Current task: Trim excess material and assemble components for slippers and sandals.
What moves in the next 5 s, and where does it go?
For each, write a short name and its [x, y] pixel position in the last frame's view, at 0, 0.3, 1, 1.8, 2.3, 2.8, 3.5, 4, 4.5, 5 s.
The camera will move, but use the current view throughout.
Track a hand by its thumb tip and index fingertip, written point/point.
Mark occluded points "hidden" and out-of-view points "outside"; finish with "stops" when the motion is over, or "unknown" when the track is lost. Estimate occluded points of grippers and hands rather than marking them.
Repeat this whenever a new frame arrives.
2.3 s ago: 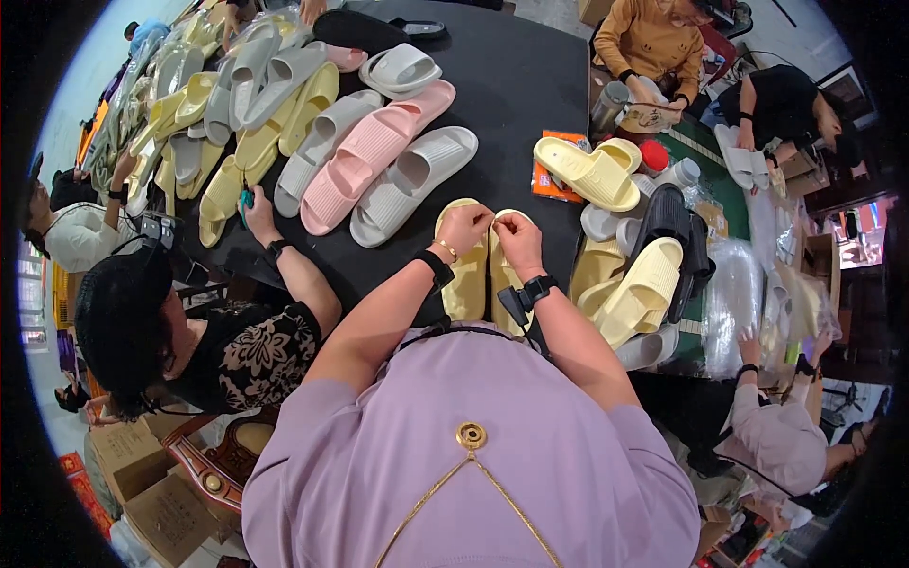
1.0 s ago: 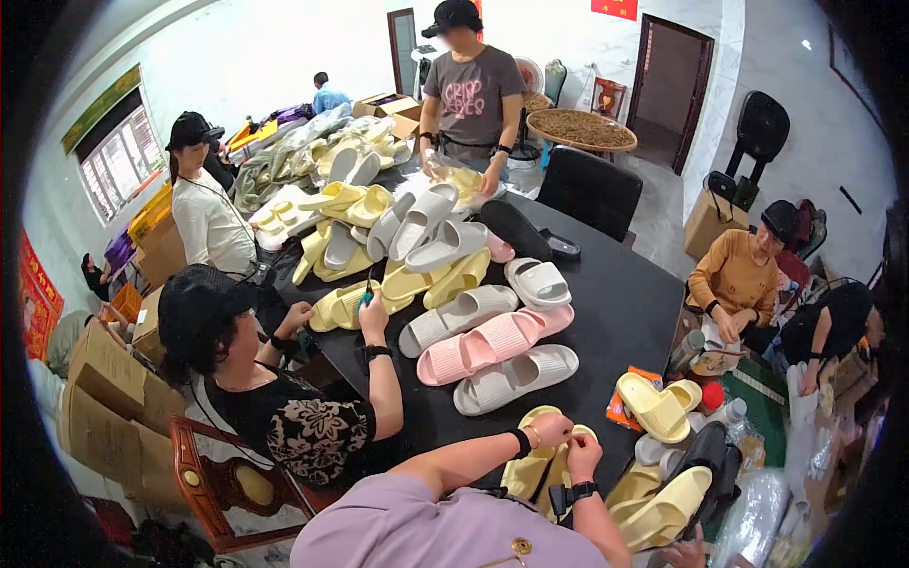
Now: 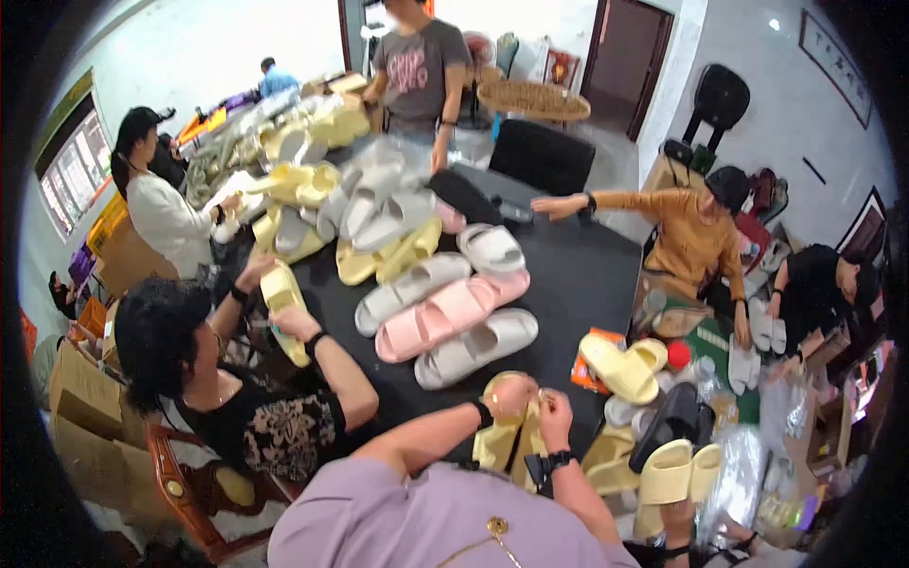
pair of yellow slippers: [514, 429] [522, 427] [538, 417] [682, 387] stops
grey ribbed slipper: [489, 342] [498, 332] [488, 332] [553, 416] [564, 393] [535, 384] [530, 385] [499, 386] [500, 394] [526, 406]
grey ribbed slipper: [447, 365] [449, 359] [455, 347] [506, 432] [484, 428] [502, 418] [510, 424] [524, 421] [530, 420] [535, 419]
left hand: [534, 396]/[533, 394] [504, 343]/[503, 333] [459, 362]/[460, 351] [505, 440]/[509, 431] [496, 437]/[495, 429] [507, 407]/[503, 398] [512, 398]/[511, 396] [514, 408]/[498, 401] [520, 410]/[505, 410] [543, 409]/[535, 411]
right hand: [545, 401]/[546, 395] [532, 444]/[533, 447] [539, 420]/[542, 430] [586, 408]/[579, 415] [628, 387]/[626, 390] [570, 427]/[578, 427] [595, 427]/[598, 427] [600, 424]/[598, 427] [604, 424]/[603, 426] [577, 419]/[576, 421]

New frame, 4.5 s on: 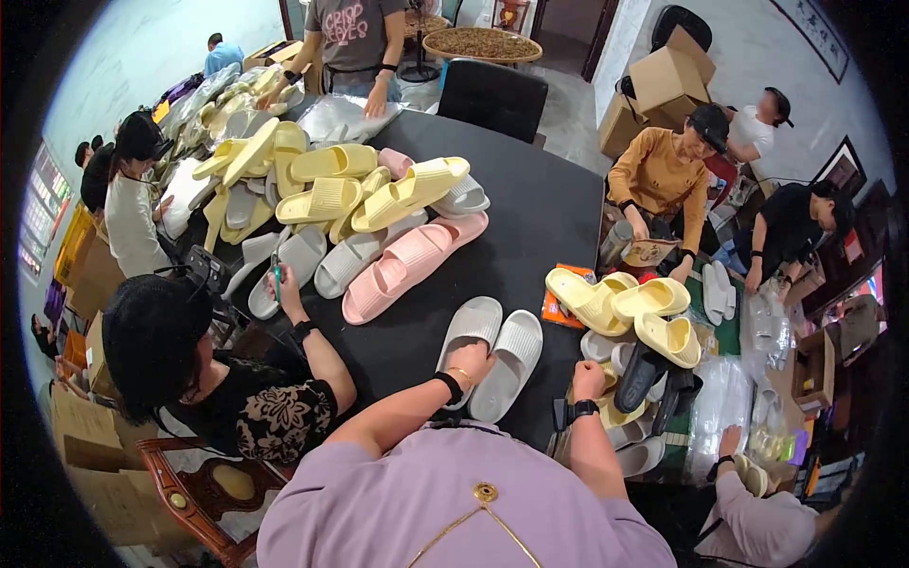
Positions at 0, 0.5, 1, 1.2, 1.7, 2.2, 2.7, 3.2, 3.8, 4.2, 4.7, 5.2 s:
grey ribbed slipper: [469, 338] [494, 344] [494, 344] [494, 344] [494, 344] [494, 344] [494, 344] [494, 344] [494, 344] [488, 348] [486, 337] [483, 338]
thin clear plastic tie: hidden hidden [538, 377] [535, 376] [519, 337] [499, 291] [487, 328] hidden hidden hidden hidden hidden
left hand: [494, 355]/[479, 357] [517, 351]/[509, 354] [513, 357]/[507, 370] [511, 366]/[502, 377] [510, 354]/[508, 362] [474, 322]/[474, 332] [494, 345]/[495, 348] [464, 361]/[459, 367] [461, 360]/[456, 363] [471, 352]/[464, 344] [471, 358]/[457, 352] [478, 383]/[475, 373]
right hand: [582, 363]/[582, 365] [553, 358]/[553, 360] [503, 388]/[504, 388] [499, 393]/[500, 393] [507, 389]/[507, 381] [567, 364]/[567, 365] [496, 364]/[488, 369] [506, 405]/[511, 407] [502, 385]/[508, 389] [512, 379]/[514, 356] stops

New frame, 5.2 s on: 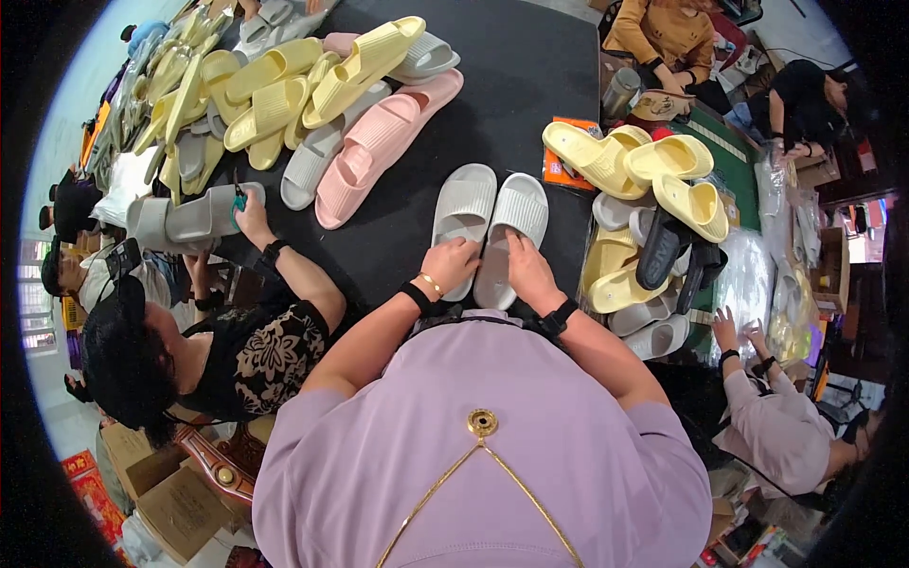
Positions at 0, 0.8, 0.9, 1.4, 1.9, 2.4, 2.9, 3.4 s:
left hand: [479, 265]/[475, 253] [446, 174]/[437, 173] [449, 173]/[437, 172] [452, 179]/[440, 172] [451, 169]/[450, 170] [493, 196]/[492, 195] stops
right hand: [515, 256]/[513, 230] [554, 195]/[558, 199] [552, 197]/[558, 201] [537, 202]/[547, 198] [546, 184]/[554, 188] [510, 193]/[510, 196] [508, 201]/[510, 197] [508, 201]/[512, 195]

